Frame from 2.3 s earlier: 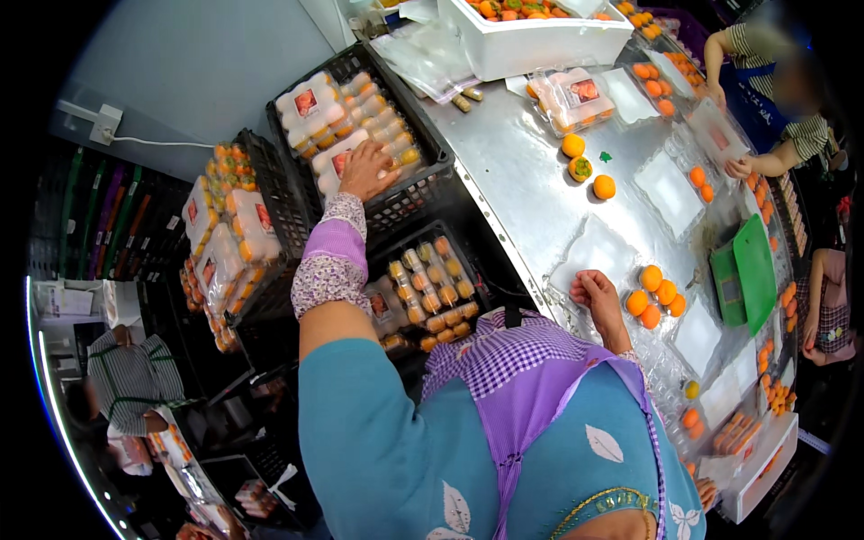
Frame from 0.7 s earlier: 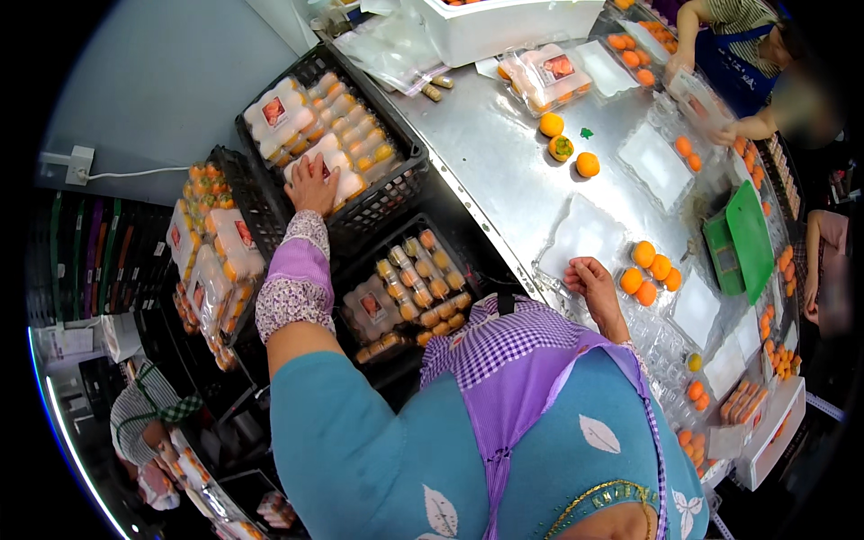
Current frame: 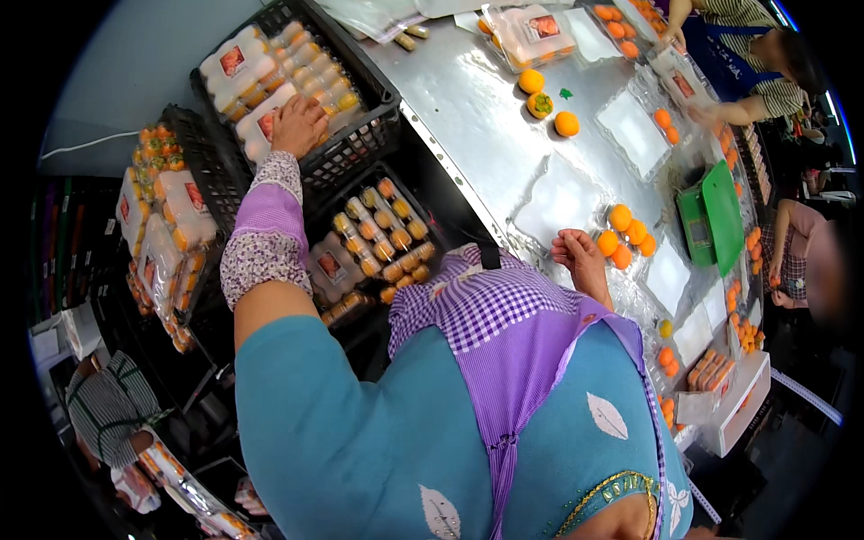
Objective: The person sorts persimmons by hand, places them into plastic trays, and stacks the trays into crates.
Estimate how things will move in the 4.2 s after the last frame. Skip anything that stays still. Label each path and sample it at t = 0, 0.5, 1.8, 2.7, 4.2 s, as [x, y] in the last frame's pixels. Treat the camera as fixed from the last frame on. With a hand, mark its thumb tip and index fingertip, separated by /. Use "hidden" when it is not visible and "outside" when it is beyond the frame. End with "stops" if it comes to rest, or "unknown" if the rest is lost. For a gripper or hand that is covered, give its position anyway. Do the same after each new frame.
labeled clamshell pack of nine persimmons: [331, 266] [331, 266] [329, 302] [586, 277] [595, 242]
open clear tray with five persimmons: [597, 223] [597, 223] [597, 223] [597, 223] [459, 80]
left hand: [325, 120]/[320, 111] [270, 176]/[272, 166] [304, 316]/[296, 297] [514, 190]/[499, 174] [417, 53]/[414, 41]
right hand: [569, 234]/[561, 234] [512, 231]/[507, 231] [513, 251]/[515, 243] [607, 303]/[606, 283] [602, 254]/[593, 243]

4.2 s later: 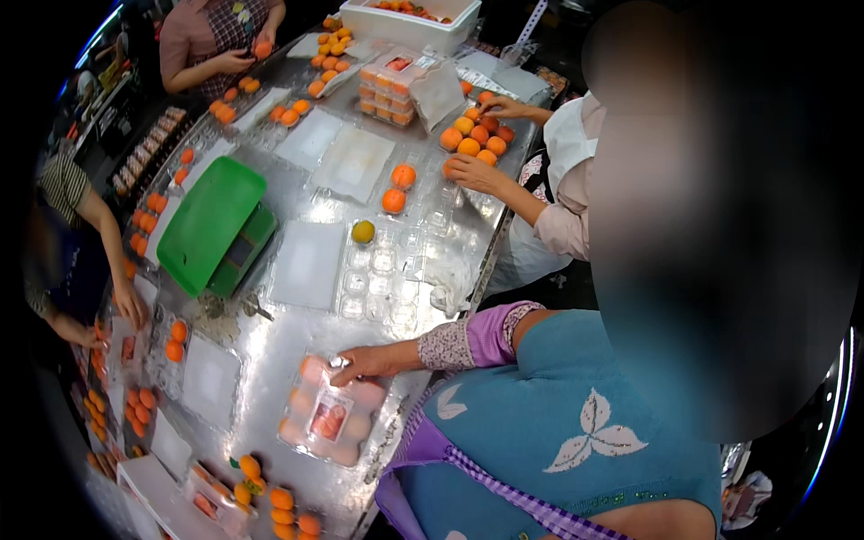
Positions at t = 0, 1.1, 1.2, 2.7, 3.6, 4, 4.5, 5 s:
labeled clamshell pack of nine persimmons: [331, 412] [334, 402] [332, 403] [320, 394] [328, 421] [333, 425] stops
open clear tray with five persimmons: [289, 526] outside outside stops
left hand: outside outside [326, 498]/[309, 497] [295, 425]/[285, 421] [300, 446]/[298, 443] [330, 466]/[323, 461] [340, 453]/[331, 461] [347, 451]/[340, 461]
right hand: [334, 384]/[328, 380] [353, 362]/[347, 338] [354, 363]/[347, 339] [323, 341]/[323, 320] [324, 363]/[327, 358] [357, 374]/[351, 356] [370, 387]/[372, 362] [371, 384]/[375, 361]

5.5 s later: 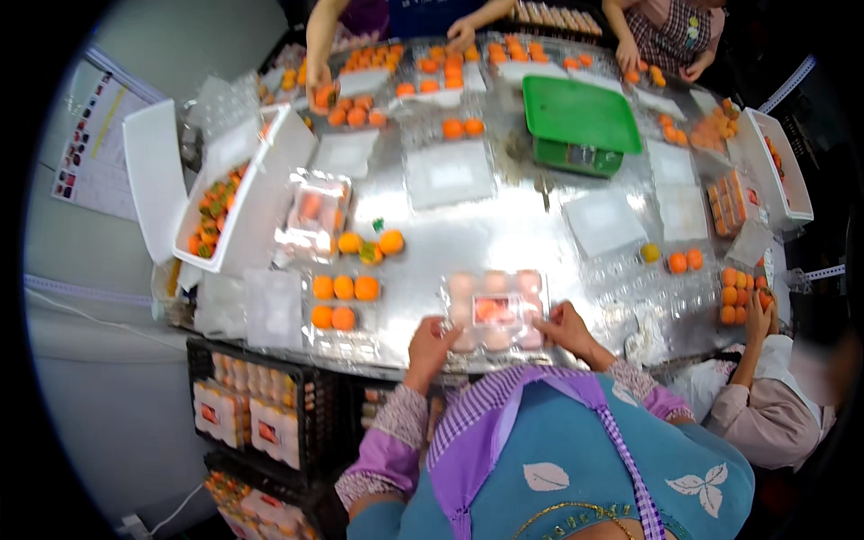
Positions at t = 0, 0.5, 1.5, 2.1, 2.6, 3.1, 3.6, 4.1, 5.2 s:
labeled clamshell pack of nine persimmons: [495, 310] [501, 313] [498, 314] [497, 312] [495, 306] [497, 303] [501, 302] [501, 300] [491, 291]
left hand: [459, 327]/[442, 323] [463, 332]/[452, 326] [454, 337]/[453, 342] [452, 341]/[454, 347] [459, 344]/[464, 348] [461, 344]/[473, 347] [465, 342]/[479, 343] [468, 342]/[482, 344] [477, 337]/[484, 333]
right hand: [534, 322]/[552, 318] [540, 332]/[556, 326] [538, 333]/[552, 333] [543, 337]/[552, 330] [554, 327]/[553, 331] [543, 326]/[531, 335] [534, 329]/[525, 341] [540, 324]/[530, 331] [518, 296]/[515, 310]

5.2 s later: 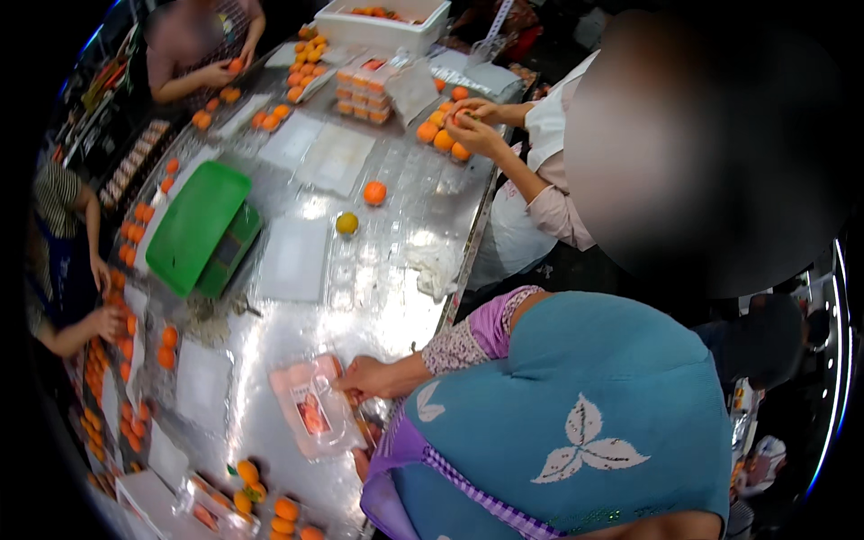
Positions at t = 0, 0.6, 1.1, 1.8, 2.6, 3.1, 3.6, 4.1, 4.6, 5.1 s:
left hand: [357, 438]/[359, 422] [359, 440]/[345, 432] [358, 400]/[320, 381] [351, 395]/[323, 373] [348, 392]/[318, 369] [357, 394]/[324, 382] [356, 398]/[326, 388] [345, 397]/[327, 390] [358, 401]/[332, 389] [342, 417]/[323, 398]
right hand: [329, 383]/[343, 391] [330, 381]/[344, 379] [333, 379]/[343, 379] [357, 393]/[348, 377] [352, 380]/[345, 371] [360, 389]/[337, 368] [367, 397]/[344, 380] [368, 397]/[352, 388] [372, 392]/[367, 392] [367, 399]/[364, 398]

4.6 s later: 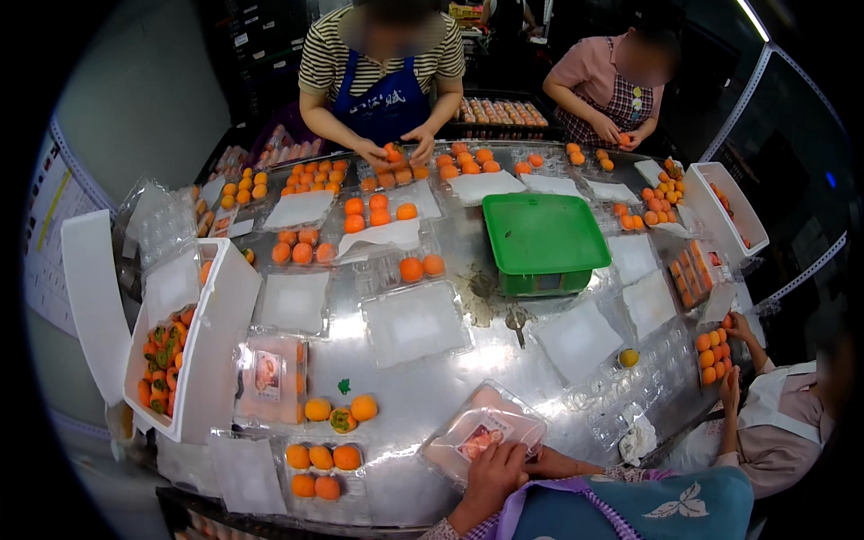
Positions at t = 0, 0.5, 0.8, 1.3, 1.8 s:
left hand: [520, 468]/[520, 445] [510, 470]/[521, 448] [490, 453]/[501, 432] [435, 418]/[451, 393] [415, 379]/[434, 358]

